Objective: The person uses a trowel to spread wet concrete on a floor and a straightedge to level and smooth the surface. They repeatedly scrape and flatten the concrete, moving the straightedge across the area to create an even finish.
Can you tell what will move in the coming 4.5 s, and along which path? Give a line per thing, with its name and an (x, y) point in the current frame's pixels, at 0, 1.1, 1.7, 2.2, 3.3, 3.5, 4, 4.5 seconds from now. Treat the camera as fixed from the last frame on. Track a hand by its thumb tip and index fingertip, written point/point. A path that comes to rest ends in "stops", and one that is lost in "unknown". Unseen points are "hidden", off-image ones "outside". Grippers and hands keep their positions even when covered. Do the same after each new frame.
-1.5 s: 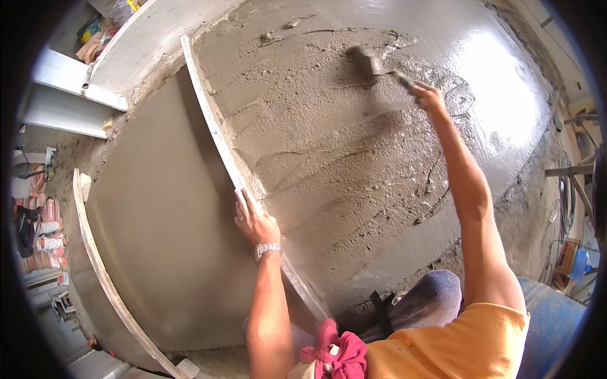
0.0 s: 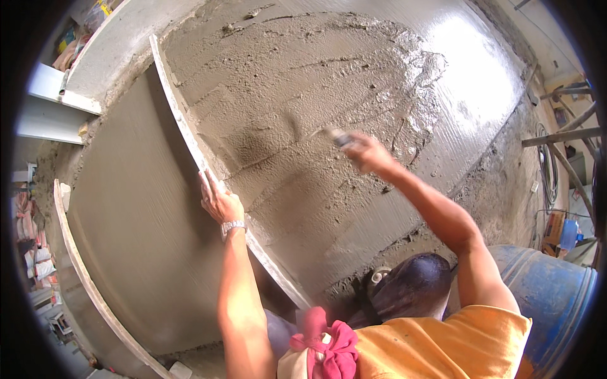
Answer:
long aluminum straightedge: (205, 168) (206, 165) (206, 172) (209, 169) (214, 171) (215, 158) (217, 182) (223, 181)
pointed masonry trowel: (318, 132) (429, 158) (404, 209) (503, 145) (470, 169) stops
left hand: (225, 190)/(205, 168) (219, 181)/(207, 166) (218, 182)/(206, 165) (219, 177)/(207, 162) (232, 179)/(208, 171) (237, 176)/(213, 161) (226, 172)/(208, 161) (230, 176)/(212, 163)
right hand: (345, 148)/(341, 135) (447, 172)/(442, 167) (426, 210)/(419, 197) (496, 167)/(500, 165) (407, 205)/(408, 184) (335, 285)/(330, 263) (302, 297)/(300, 279) (307, 307)/(304, 289)

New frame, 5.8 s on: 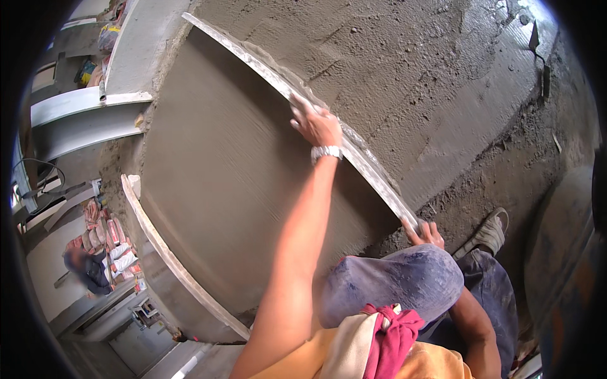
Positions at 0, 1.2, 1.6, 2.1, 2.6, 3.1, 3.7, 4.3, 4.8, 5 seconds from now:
long aluminum straightedge: (305, 102) (314, 93) (324, 96) (331, 94) (339, 96) (337, 88) (334, 78) (336, 64) (340, 58) (349, 72)
left hand: (315, 105)/(287, 92) (310, 84)/(285, 73) (324, 89)/(300, 75) (330, 86)/(305, 72) (341, 91)/(316, 76) (339, 82)/(314, 66) (340, 75)/(316, 59) (329, 57)/(306, 44) (335, 52)/(313, 40) (344, 66)/(321, 51)
right hand: (413, 239)/(402, 217) (419, 219)/(405, 195) (429, 224)/(416, 201) (434, 222)/(422, 200) (439, 224)/(428, 203) (441, 216)/(429, 195) (444, 209)/(432, 187) (443, 188)/(429, 164) (449, 184)/(436, 160) (452, 200)/(440, 178)

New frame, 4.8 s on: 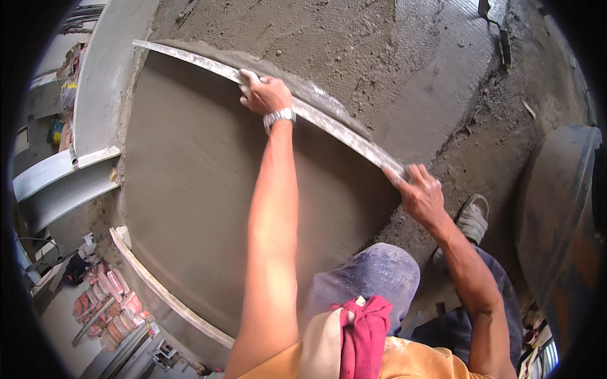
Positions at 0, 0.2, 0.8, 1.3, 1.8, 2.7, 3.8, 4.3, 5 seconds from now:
long aluminum straightedge: (268, 89) (280, 101) (285, 100) (285, 98) (285, 91) (277, 71) (291, 68) (291, 60) (280, 40)
left hand: (267, 80)/(243, 73) (278, 93)/(252, 83) (285, 91)/(257, 88) (286, 85)/(259, 78) (282, 82)/(259, 73) (275, 63)/(253, 58) (290, 59)/(267, 50) (290, 50)/(268, 41) (274, 36)/(252, 31)
right hand: (409, 188)/(388, 169) (416, 203)/(397, 186) (420, 204)/(403, 187) (419, 199)/(403, 182) (421, 196)/(402, 178) (421, 170)/(400, 149) (430, 175)/(411, 155) (432, 167)/(412, 148) (418, 138)/(399, 119)

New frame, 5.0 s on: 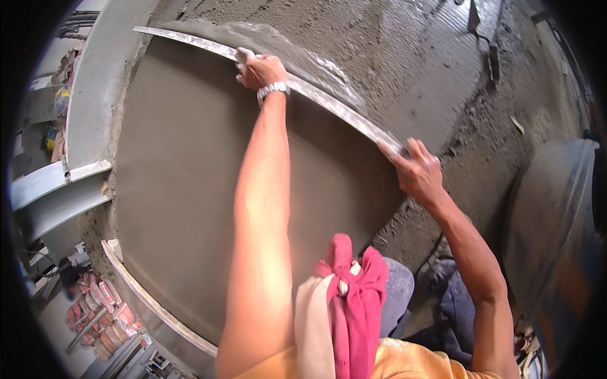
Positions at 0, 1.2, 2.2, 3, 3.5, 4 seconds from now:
long aluminum straightedge: (263, 66) (211, 94) (233, 203) (233, 201) (229, 202) (234, 200)
left hand: (258, 59)/(236, 54) (248, 205)/(233, 193) (250, 196)/(214, 193) (228, 182)/(207, 190) (224, 186)/(205, 193) (236, 185)/(208, 187)
right hand: (400, 166)/(380, 148) (400, 204)/(409, 196) (362, 280)/(358, 266) (366, 289)/(366, 272) (364, 292)/(364, 275) (373, 287)/(371, 271)

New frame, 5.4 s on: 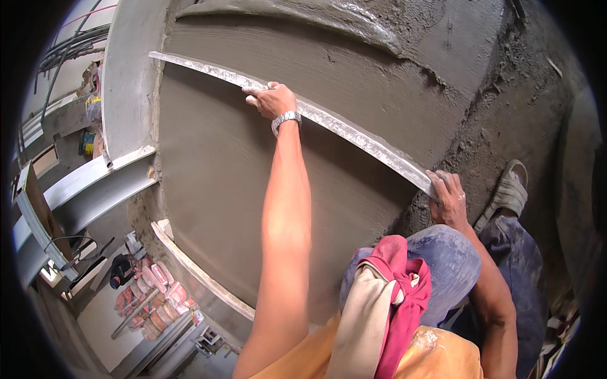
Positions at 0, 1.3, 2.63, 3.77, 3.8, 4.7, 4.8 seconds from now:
long aluminum straightedge: (277, 95) (305, 55) (298, 60) (313, 29) (315, 27) (280, 36) (283, 32)
pointed masonry trowel: (516, 7) (516, 7) (516, 7) (516, 7) (516, 7) outside outside
left hand: (271, 88)/(242, 95) (277, 45)/(244, 55) (300, 54)/(272, 66) (289, 25)/(262, 41) (289, 25)/(262, 41) (297, 40)/(275, 45) (299, 36)/(276, 41)
right hand: (436, 201)/(432, 175) (457, 156)/(454, 133) (456, 172)/(451, 137) (460, 116)/(454, 94) (464, 112)/(458, 90) unknown

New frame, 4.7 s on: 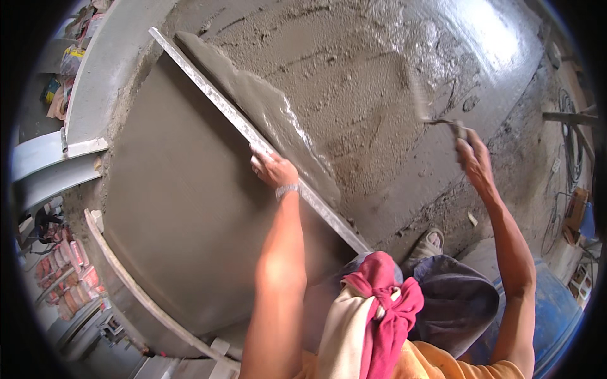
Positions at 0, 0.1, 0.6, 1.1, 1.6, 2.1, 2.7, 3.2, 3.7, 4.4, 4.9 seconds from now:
long aluminum straightedge: (256, 141) (259, 138) (256, 130) (256, 132) (251, 129) (255, 130) (253, 133) (253, 132) (255, 134) stops
pointed masonry trowel: (434, 120) (393, 106) (251, 96) (249, 82) (253, 103) (347, 52) (365, 78) (311, 152) (424, 83) (431, 106) (373, 196)
left hand: (267, 153)/(249, 148) (270, 149)/(251, 143) (266, 144)/(263, 146) (267, 145)/(263, 148) (267, 145)/(261, 148) (268, 148)/(261, 147) (260, 147)/(258, 150) (260, 147)/(259, 147) stops
right hand: (458, 143)/(457, 135) (420, 128)/(415, 122) (279, 104)/(293, 109) (273, 81)/(286, 90) (283, 102)/(286, 106) (354, 73)/(358, 80) (388, 91)/(394, 100) (336, 158)/(342, 159) (431, 106)/(428, 109) (442, 125)/(440, 127) (397, 195)/(397, 187)

